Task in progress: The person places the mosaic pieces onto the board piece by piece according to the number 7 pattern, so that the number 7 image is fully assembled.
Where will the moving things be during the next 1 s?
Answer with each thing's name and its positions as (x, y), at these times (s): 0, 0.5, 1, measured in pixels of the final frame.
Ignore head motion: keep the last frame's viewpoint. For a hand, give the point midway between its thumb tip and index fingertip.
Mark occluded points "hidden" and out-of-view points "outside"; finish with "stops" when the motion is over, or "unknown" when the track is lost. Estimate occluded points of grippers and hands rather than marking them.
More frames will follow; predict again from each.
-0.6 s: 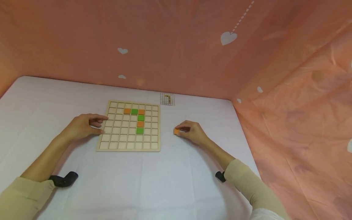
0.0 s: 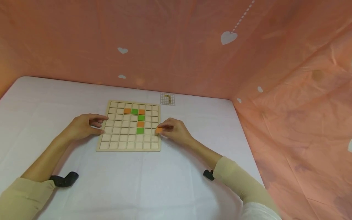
orange square mosaic tile: (159, 131) (142, 137) (140, 138)
right hand: (156, 131) (140, 137) (136, 139)

